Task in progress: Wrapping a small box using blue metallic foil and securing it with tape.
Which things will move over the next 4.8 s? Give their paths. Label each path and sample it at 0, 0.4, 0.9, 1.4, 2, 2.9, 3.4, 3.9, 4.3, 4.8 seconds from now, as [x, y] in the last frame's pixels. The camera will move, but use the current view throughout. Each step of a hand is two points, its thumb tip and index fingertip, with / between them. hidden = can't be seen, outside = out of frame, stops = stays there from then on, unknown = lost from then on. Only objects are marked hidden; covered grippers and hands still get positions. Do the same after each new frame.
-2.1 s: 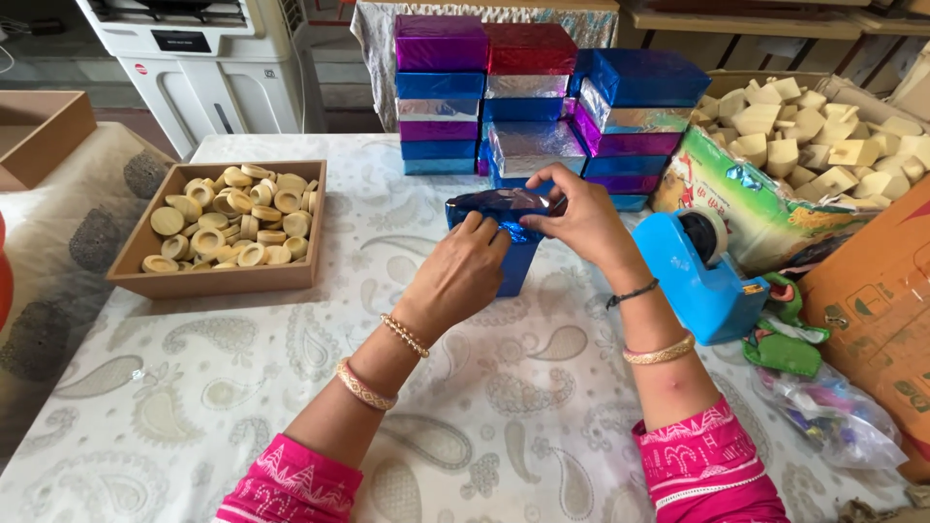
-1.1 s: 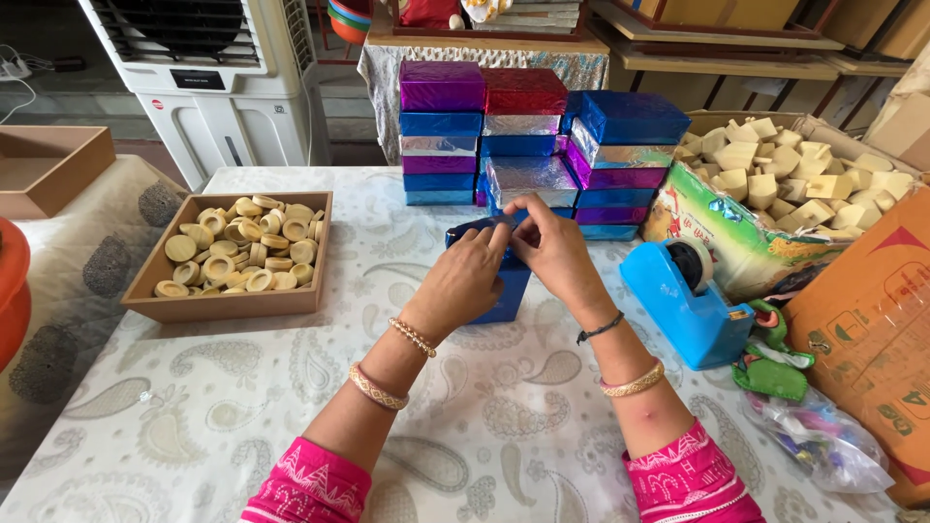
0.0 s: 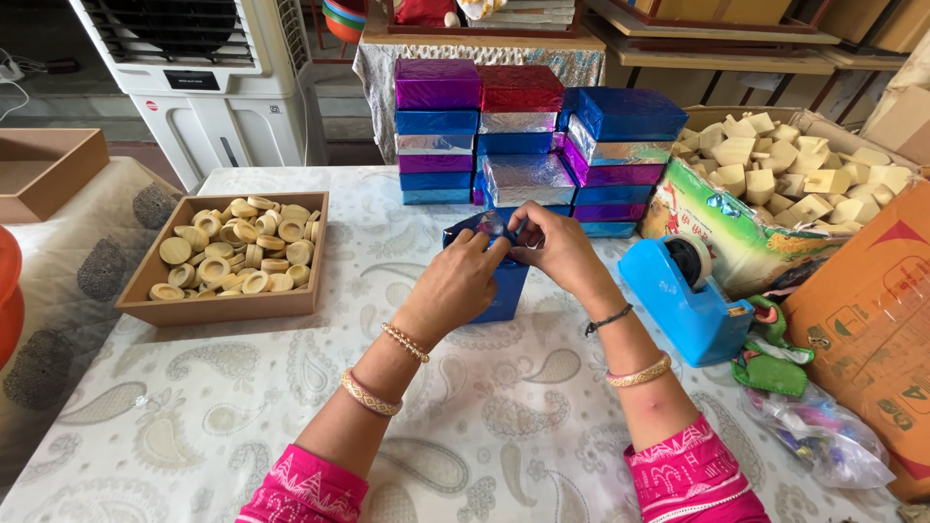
left hand: [486, 277]/[494, 254] [483, 276]/[491, 249] [487, 283]/[494, 262] [488, 284]/[493, 274] [488, 289]/[493, 272] [466, 238]/[471, 209] [461, 247]/[442, 240] [467, 235]/[455, 236] [478, 241]/[468, 243] [479, 264]/[477, 261]
right hand: [505, 253]/[513, 231] [497, 256]/[504, 233] [516, 231]/[514, 215] [505, 232]/[510, 217] [515, 235]/[514, 227] [495, 257]/[490, 250] [484, 255]/[492, 246] [484, 257]/[486, 234] [488, 256]/[489, 232] [495, 249]/[487, 222]

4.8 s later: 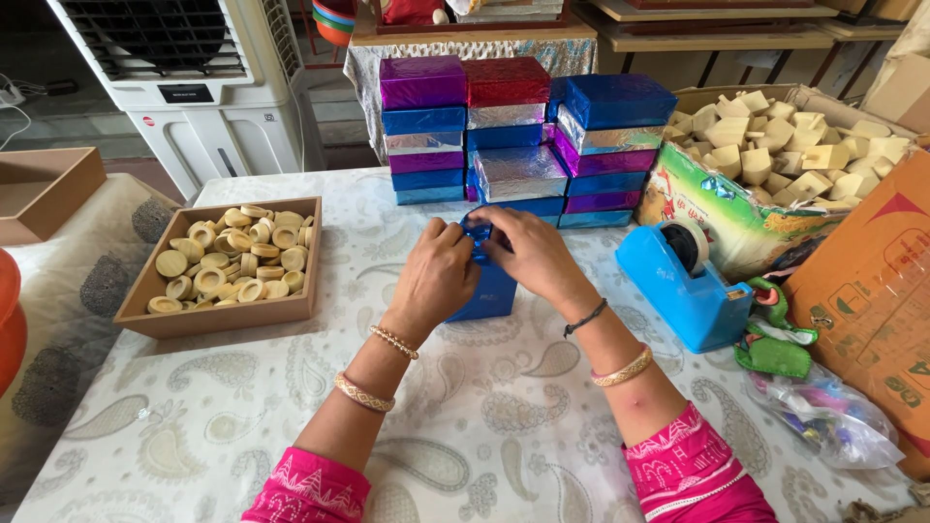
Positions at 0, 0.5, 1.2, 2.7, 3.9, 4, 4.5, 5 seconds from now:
small box wrapped in blue foil: [484, 280] [486, 277] [486, 279] [486, 261] [481, 279] stops
left hand: [468, 261]/[465, 259] [470, 263]/[468, 262] [474, 272]/[472, 260] [488, 296]/[484, 262] [450, 230]/[445, 203] [451, 230]/[448, 202] [459, 229]/[462, 219] [471, 233]/[467, 225]
right hand: [484, 246]/[474, 218] [497, 231]/[496, 221] [497, 237]/[489, 225] [509, 187]/[507, 184] [504, 222]/[496, 204] [503, 223]/[495, 206] [498, 227]/[492, 213] [493, 232]/[497, 220]

